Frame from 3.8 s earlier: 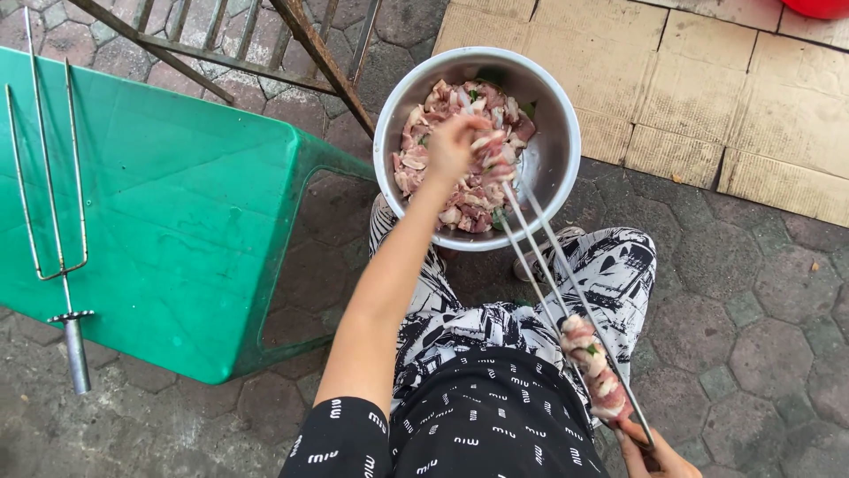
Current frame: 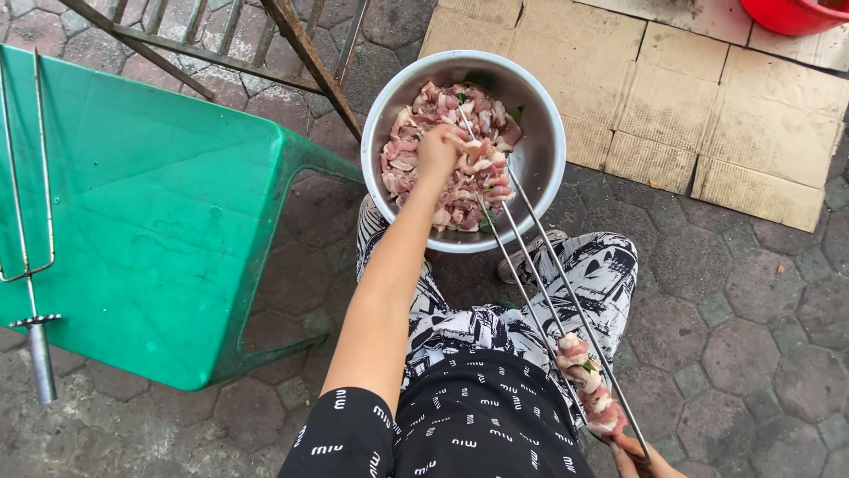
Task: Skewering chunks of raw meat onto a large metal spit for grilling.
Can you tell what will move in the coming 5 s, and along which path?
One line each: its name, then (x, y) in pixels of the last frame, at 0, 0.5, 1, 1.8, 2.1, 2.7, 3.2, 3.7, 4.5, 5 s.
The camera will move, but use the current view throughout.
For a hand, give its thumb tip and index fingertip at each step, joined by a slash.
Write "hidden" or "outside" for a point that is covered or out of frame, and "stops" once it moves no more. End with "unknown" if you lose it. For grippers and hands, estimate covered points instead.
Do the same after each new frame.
three-pronged metal spit with meat: hidden hidden hidden (530, 255) (530, 227) (529, 243) (530, 222) (546, 208) (530, 231) (503, 247)
green leaf: hidden hidden hidden hidden hidden hidden (476, 197) (476, 197) (455, 117) (424, 67)
pale pink meat chunk: hidden (438, 120) (449, 122) (490, 164) (511, 186) (508, 187) (520, 193) (542, 181) (522, 209) (494, 230)
left hand: (458, 143)/(463, 138) (435, 113)/(445, 105) (450, 123)/(463, 117) (484, 165)/(496, 174) (493, 188)/(523, 195) (496, 181)/(514, 190) (452, 211)/(475, 195) (457, 133)/(464, 117) (457, 110)/(459, 101) (414, 52)/(416, 36)

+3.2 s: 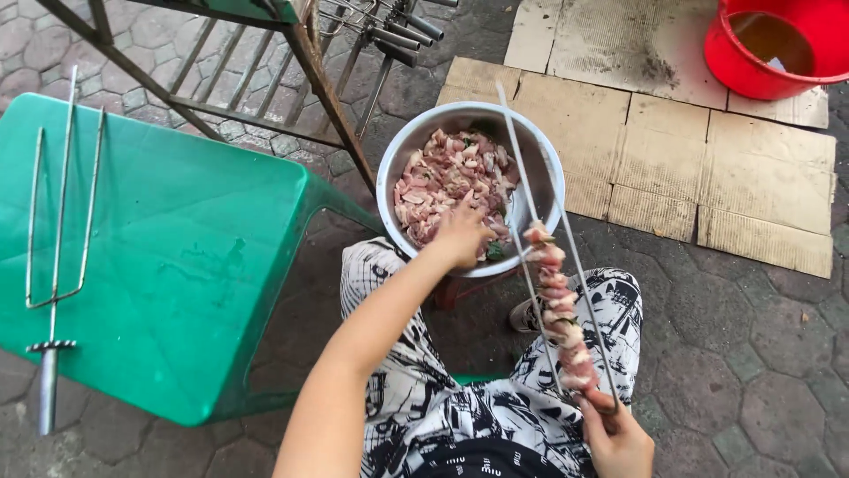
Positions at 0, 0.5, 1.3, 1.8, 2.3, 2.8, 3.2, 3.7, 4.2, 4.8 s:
three-pronged metal spit with meat: (547, 263) (564, 249) (548, 272) (520, 288) (546, 278) (529, 286) (521, 291) (524, 294) (526, 295) (521, 287)
green leaf: (494, 251) (494, 251) (475, 161) (446, 116) (495, 132) (473, 143) (460, 150) stops
pale pink meat chunk: (536, 234) (559, 223) (540, 250) (511, 270) (537, 257) (520, 265) (510, 270) (513, 274) (514, 274) (508, 266)
left hand: (467, 249)/(491, 234) (474, 175)/(482, 160) (475, 153)/(478, 145) (436, 102)/(438, 88) (466, 127)/(466, 112) (442, 149)/(440, 145) (426, 103)/(434, 94) (429, 108)/(432, 89) (436, 105)/(443, 94) (429, 112)/(434, 97)
right hand: (586, 405)/(589, 393) (580, 396)/(584, 386) (580, 387)/(584, 384) (527, 271)/(530, 271) (523, 283)/(526, 281) (535, 315)/(535, 316) (545, 325)/(542, 328) (542, 302)/(541, 301) (535, 277)/(535, 271) (520, 285)/(516, 275)

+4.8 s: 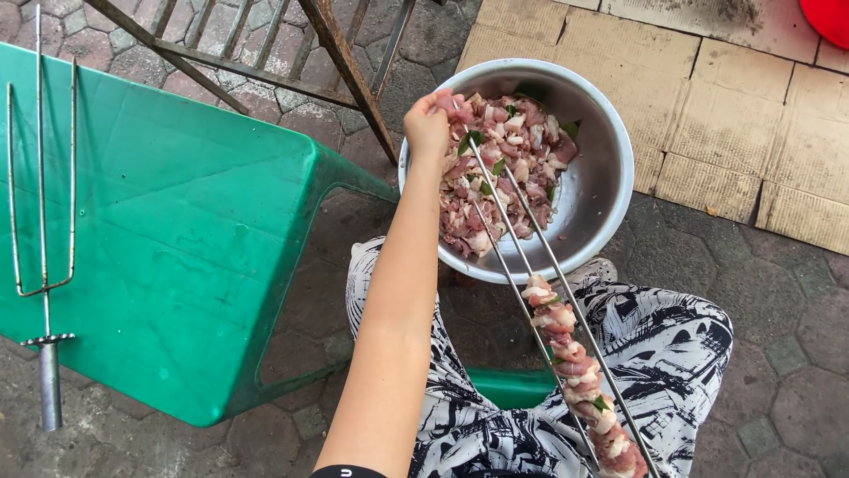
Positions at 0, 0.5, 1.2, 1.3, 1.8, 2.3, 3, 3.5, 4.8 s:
three-pronged metal spit with meat: (550, 309) (555, 296) (553, 315) (553, 311) (583, 293) (578, 302) (561, 311) (588, 277) (563, 307)
green leaf: (468, 141) (484, 129) (470, 149) (475, 142) (538, 161) (525, 173) (502, 181) (537, 127) (503, 173)
pink raw meat chunk: (452, 106) (486, 114) (466, 129) (472, 124) (540, 145) (530, 157) (503, 164) (544, 107) (511, 156)
small fatty meat chunk: hidden hidden hidden hidden hidden hidden (483, 110) (531, 88) (504, 141)
pale pink meat chunk: (536, 285) (542, 270) (539, 291) (540, 287) (572, 269) (566, 278) (549, 286) (578, 250) (551, 281)
left hand: (446, 107)/(452, 89) (465, 118)/(471, 107) (448, 95)/(466, 92) (450, 91)/(465, 95) (533, 131)/(538, 134) (473, 145)/(472, 141) (477, 104)/(487, 105) (509, 148)/(514, 139) (480, 111)/(494, 106)
right hand: (549, 307)/(544, 296) (566, 378)/(556, 364) (567, 382)/(556, 364) (568, 380)/(557, 362) (594, 337)/(585, 338) (593, 343)/(595, 345) (588, 339)/(584, 339) (598, 359)/(589, 357) (581, 332)/(580, 334)

